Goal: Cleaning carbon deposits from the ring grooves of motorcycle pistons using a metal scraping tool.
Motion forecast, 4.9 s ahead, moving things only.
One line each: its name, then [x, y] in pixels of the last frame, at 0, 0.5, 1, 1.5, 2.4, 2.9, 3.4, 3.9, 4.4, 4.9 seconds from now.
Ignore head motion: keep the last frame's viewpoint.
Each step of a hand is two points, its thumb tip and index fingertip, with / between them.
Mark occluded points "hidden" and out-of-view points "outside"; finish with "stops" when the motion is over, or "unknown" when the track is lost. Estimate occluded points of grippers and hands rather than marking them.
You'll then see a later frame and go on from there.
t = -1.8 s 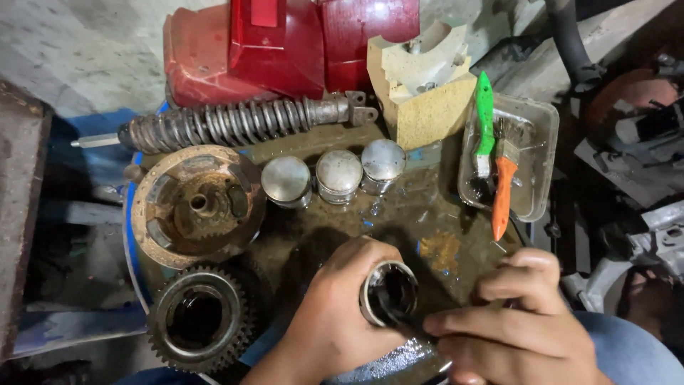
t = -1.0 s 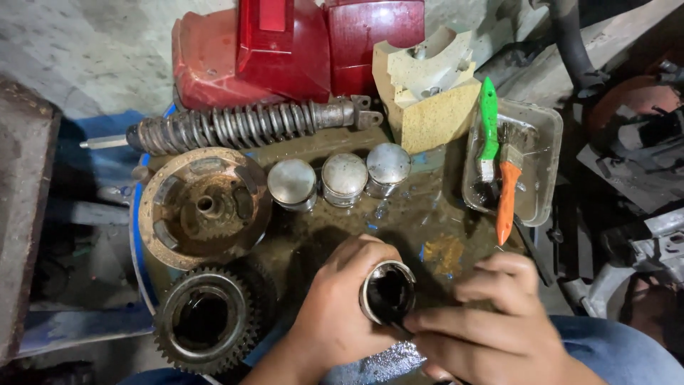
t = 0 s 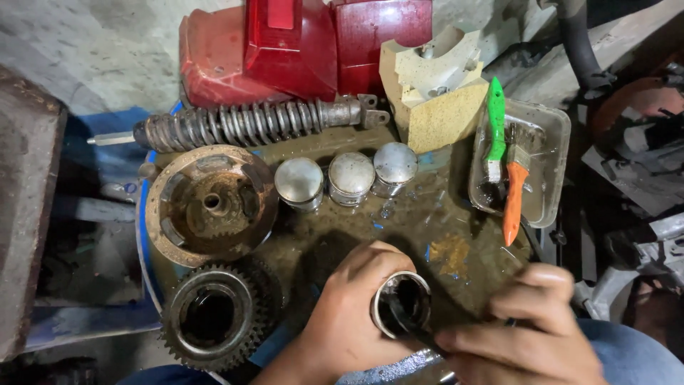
hollow metal piston: [401, 305] [392, 294] [388, 291] [392, 290] [386, 284] [390, 290] [398, 295] [390, 288] [384, 286] [390, 288]
thin black cleaning brush: [425, 338] [422, 335] [408, 326] [410, 324] [413, 324] [409, 326] [418, 342] [413, 334] [405, 327] [408, 322]
left hand: [434, 331]/[412, 275] [423, 326]/[401, 265] [419, 323]/[399, 267] [407, 319]/[402, 265] [401, 312]/[393, 261] [398, 326]/[401, 266] [409, 319]/[406, 265] [408, 312]/[398, 261] [396, 303]/[391, 261] [399, 315]/[398, 265]
right hand: [453, 366]/[445, 360] [448, 375]/[446, 351] [431, 376]/[422, 369] [424, 365]/[413, 337] [422, 356]/[413, 344] [415, 350]/[418, 344] [430, 346]/[432, 335] [431, 348]/[430, 335] [412, 345]/[407, 346] [419, 361]/[408, 336]

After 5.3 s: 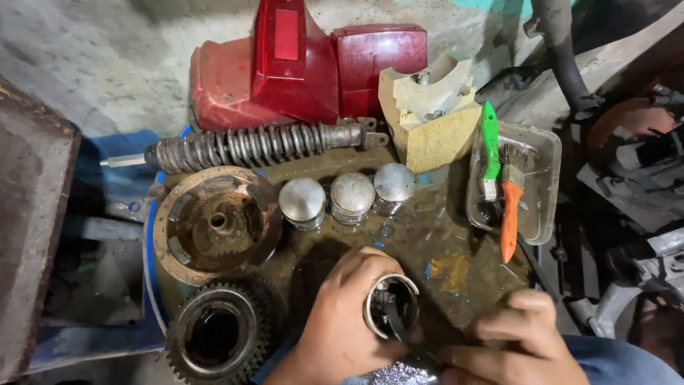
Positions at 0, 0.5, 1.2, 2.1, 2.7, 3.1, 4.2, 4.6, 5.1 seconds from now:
thin black cleaning brush: [423, 357] [415, 354] [418, 350] [407, 341] [407, 348] [424, 356] [413, 363] [405, 350] [411, 348]
left hand: [419, 331]/[400, 281] [403, 334]/[402, 285] [414, 334]/[407, 285] [388, 335]/[395, 280] [392, 335]/[398, 286] [413, 340]/[405, 286] [406, 335]/[405, 290] [411, 337]/[404, 291] [408, 320]/[396, 279]
right hand: [444, 375]/[440, 351] [417, 365]/[430, 342] outside/[422, 365] [426, 382]/[406, 351] [413, 365]/[415, 348] [432, 371]/[435, 362] [422, 383]/[424, 369] [402, 377]/[400, 358] [415, 368]/[402, 347]

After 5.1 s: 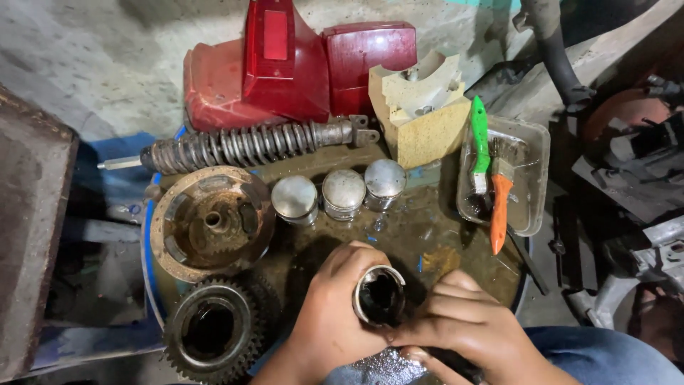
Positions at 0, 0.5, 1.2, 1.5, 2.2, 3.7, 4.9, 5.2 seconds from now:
thin black cleaning brush: [398, 336] [419, 332] [421, 352] [419, 343] [431, 330] [414, 343] stops
left hand: [397, 310]/[384, 270] [388, 313]/[385, 275] [400, 323]/[393, 277] [391, 330]/[390, 278] [404, 306]/[387, 274] [399, 335]/[395, 277] [402, 328]/[396, 273] [404, 337]/[397, 276]
right hand: [401, 354]/[388, 335] [472, 375]/[427, 339] [449, 383]/[436, 351] [451, 381]/[420, 365] [446, 353]/[457, 331] [429, 375]/[416, 358] [426, 382]/[421, 362] outside/[420, 357]

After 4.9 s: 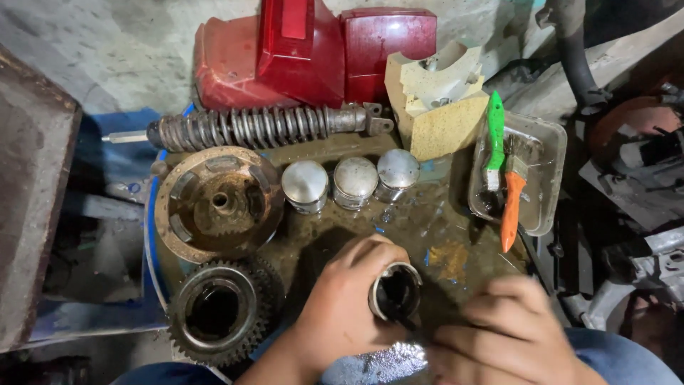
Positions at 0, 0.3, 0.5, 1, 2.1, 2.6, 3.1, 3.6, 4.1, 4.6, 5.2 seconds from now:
thin black cleaning brush: [422, 338] [421, 336] [478, 289] [582, 206] [566, 251] [435, 322] [446, 333] [439, 344] [442, 335] [417, 340] [437, 338]
left hand: [409, 320]/[406, 264] [411, 328]/[407, 267] [411, 301]/[400, 259] [407, 287]/[399, 260] [407, 292]/[401, 259] [426, 315]/[414, 272] [421, 316]/[408, 272] [412, 321]/[407, 275] stops
right hand: [433, 374]/[428, 354] [437, 379]/[428, 349] [576, 373]/[521, 346] [627, 183]/[609, 190] [657, 244]/[616, 242] [456, 344]/[435, 317] [479, 374]/[454, 335] outside/[445, 366] [462, 374]/[449, 352] [427, 373]/[422, 360] [469, 371]/[446, 355]

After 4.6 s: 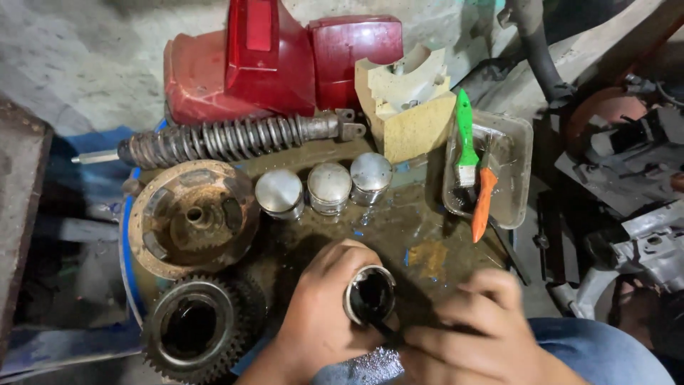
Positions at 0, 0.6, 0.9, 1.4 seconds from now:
thin black cleaning brush: [397, 339] [415, 336] [416, 339] [405, 334]
right hand: [408, 372]/[401, 359] [445, 366]/[424, 352] [450, 354]/[428, 350] [440, 368]/[420, 348]

